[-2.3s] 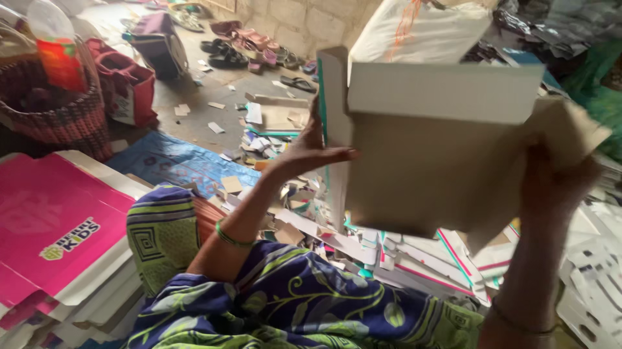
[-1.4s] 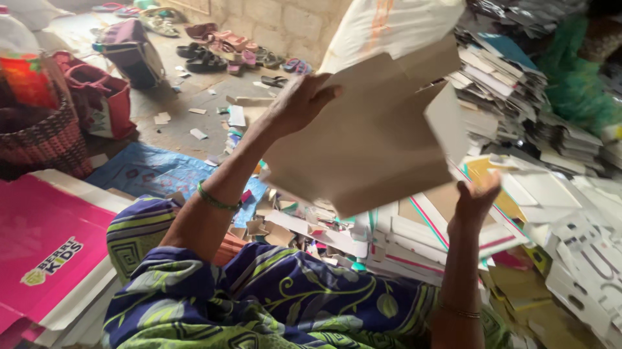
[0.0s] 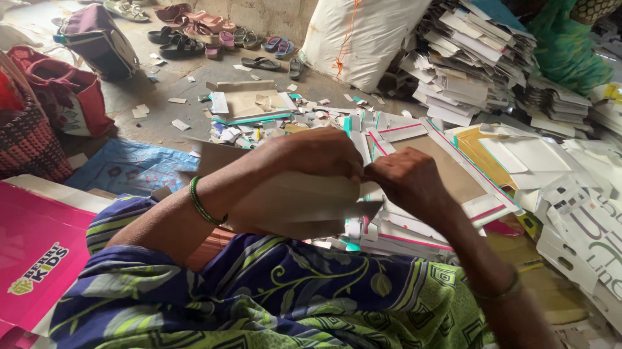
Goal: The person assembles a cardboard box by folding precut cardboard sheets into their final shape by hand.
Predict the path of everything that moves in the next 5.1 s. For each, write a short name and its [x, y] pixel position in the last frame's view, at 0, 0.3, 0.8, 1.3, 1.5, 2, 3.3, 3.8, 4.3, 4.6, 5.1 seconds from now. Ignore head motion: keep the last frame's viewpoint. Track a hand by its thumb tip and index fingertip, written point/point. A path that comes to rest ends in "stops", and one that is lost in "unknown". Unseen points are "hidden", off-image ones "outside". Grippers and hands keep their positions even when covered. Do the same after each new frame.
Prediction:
white and teal Everywear cardboard box: [296, 199] [303, 201] [302, 212] [272, 103] [322, 88] [459, 138] [407, 199] [425, 161] [400, 140] [376, 153] [370, 132]
left hand: [351, 178]/[355, 176] [339, 186]/[348, 188] [326, 183]/[330, 183] [230, 24]/[227, 17] [247, 41]/[245, 30] [347, 155]/[366, 147] [346, 173]/[342, 185] [352, 147]/[353, 132] [304, 126]/[309, 107] [301, 132]/[302, 115] [288, 125]/[288, 110]
right hand: [371, 177]/[372, 176] [368, 185]/[363, 177] [366, 207]/[360, 203] [383, 221]/[373, 198] [405, 163]/[380, 149] [481, 158]/[496, 144] [453, 264]/[464, 253] [432, 271]/[439, 262] [498, 218]/[452, 203] [522, 171]/[479, 150] [447, 160]/[464, 148]

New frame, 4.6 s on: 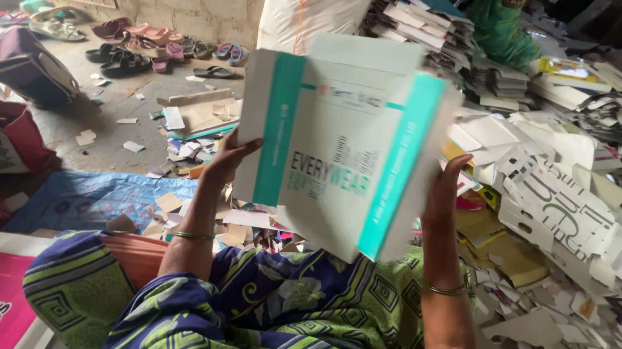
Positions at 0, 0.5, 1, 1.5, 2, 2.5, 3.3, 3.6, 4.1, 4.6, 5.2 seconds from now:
white and teal Everywear cardboard box: [338, 155] [329, 136] [348, 146] [332, 178] [334, 172] [320, 181] [366, 104] [369, 87] [381, 84] [347, 92] [358, 81]
left hand: [261, 143]/[260, 125] [246, 138]/[245, 122] [250, 126]/[254, 107] [344, 147]/[355, 111] [332, 110]/[349, 57] [338, 108]/[359, 93] [227, 98]/[173, 76] [269, 142]/[273, 110] [286, 147]/[288, 142] [260, 146]/[263, 141] [267, 150]/[268, 142]
right hand: [470, 157]/[432, 141] [404, 154]/[418, 141] [418, 173]/[425, 167] [412, 169]/[417, 162] [412, 173]/[416, 169] [396, 178]/[401, 168] [417, 155]/[425, 144] [419, 140]/[427, 131] [430, 141]/[440, 135] [400, 150]/[419, 133] [381, 159]/[386, 149]

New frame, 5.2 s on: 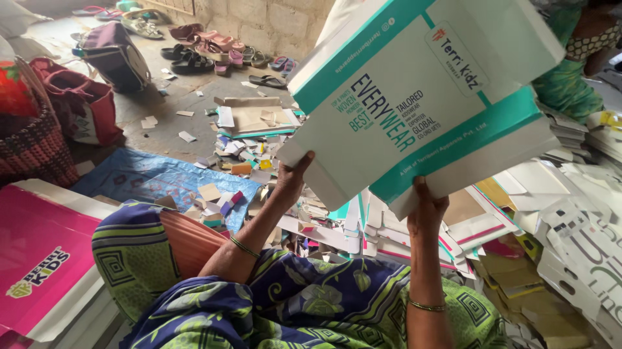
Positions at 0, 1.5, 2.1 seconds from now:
white and teal Everywear cardboard box: [408, 102] [379, 152] [385, 161]
left hand: [310, 155]/[311, 148] [265, 149]/[266, 143] [337, 156]/[358, 106]
right hand: [420, 180]/[426, 171] [500, 158]/[507, 147] [492, 160]/[492, 152]

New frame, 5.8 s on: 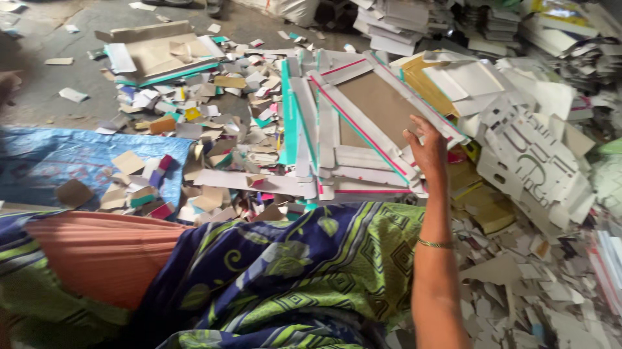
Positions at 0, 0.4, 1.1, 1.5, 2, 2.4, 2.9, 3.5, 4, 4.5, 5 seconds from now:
pink Berri Kids cardboard box: [381, 114] [381, 111] [381, 113] [384, 112] [403, 105] [315, 140] [290, 71] [307, 128] [309, 126] [291, 100] [302, 86]
right hand: [405, 134]/[413, 117] [439, 145]/[449, 144] [423, 141]/[457, 133] [422, 135]/[437, 141] [447, 123]/[463, 121] [345, 167]/[330, 161] [291, 204]/[267, 189] [392, 152]/[369, 144] [367, 156]/[358, 145] [335, 161]/[336, 151] [346, 136]/[350, 126]

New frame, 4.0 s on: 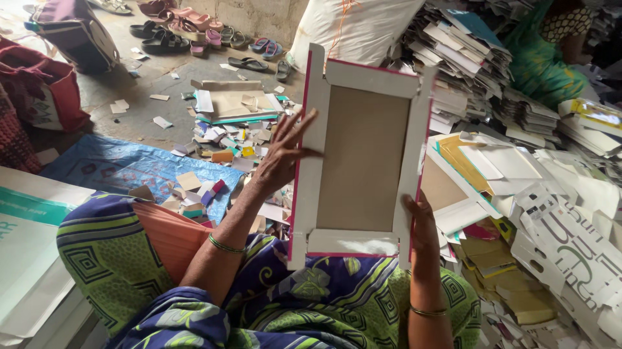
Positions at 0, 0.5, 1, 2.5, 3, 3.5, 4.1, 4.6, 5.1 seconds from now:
pink Berri Kids cardboard box: [362, 160] [350, 136] [361, 126] [417, 130] [390, 139] [380, 151] [380, 143] [424, 126] [390, 141]
left hand: [306, 148]/[320, 155] [305, 140]/[280, 109] [299, 140]/[292, 122] [245, 241]/[228, 237] [120, 124]/[114, 127] [136, 317]/[119, 296] [78, 151]/[73, 141] [171, 167]/[169, 160] [306, 144]/[299, 129]
right hand: [411, 195]/[403, 185] [380, 195]/[382, 186] [394, 173]/[399, 165] [434, 181]/[448, 173] [423, 191]/[438, 181] [432, 198]/[429, 189] [430, 199]/[430, 185] [439, 184]/[460, 168] [415, 183]/[421, 172]

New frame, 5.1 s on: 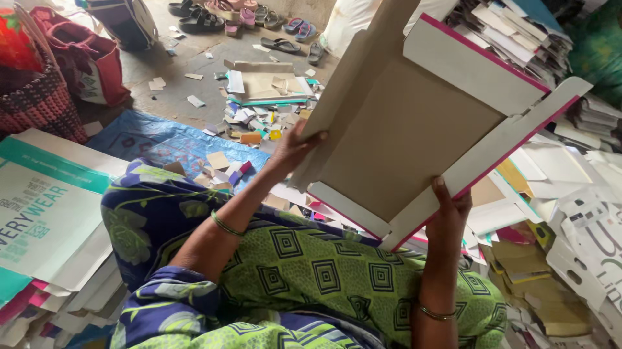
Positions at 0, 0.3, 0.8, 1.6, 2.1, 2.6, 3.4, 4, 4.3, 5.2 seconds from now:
pink Berri Kids cardboard box: [413, 136] [398, 144] [404, 138] [400, 119] [419, 131] [422, 127] [407, 118] [339, 93] [344, 116] [372, 142]
left hand: [326, 136]/[320, 121] [303, 135]/[310, 145] [298, 128]/[305, 131] [321, 141]/[299, 138] [317, 142]/[323, 139] [304, 131]/[320, 127] [315, 147]/[322, 144] [236, 92]/[239, 84] [235, 93]/[238, 78] [282, 100]/[279, 95]
right hand: [438, 180]/[445, 169] [429, 182]/[432, 174] [432, 183]/[439, 175] [394, 190]/[397, 185] [432, 186]/[431, 177] [436, 187]/[436, 172] [423, 195]/[415, 178] [464, 194]/[424, 164] [460, 195]/[438, 180] [435, 188]/[442, 169]

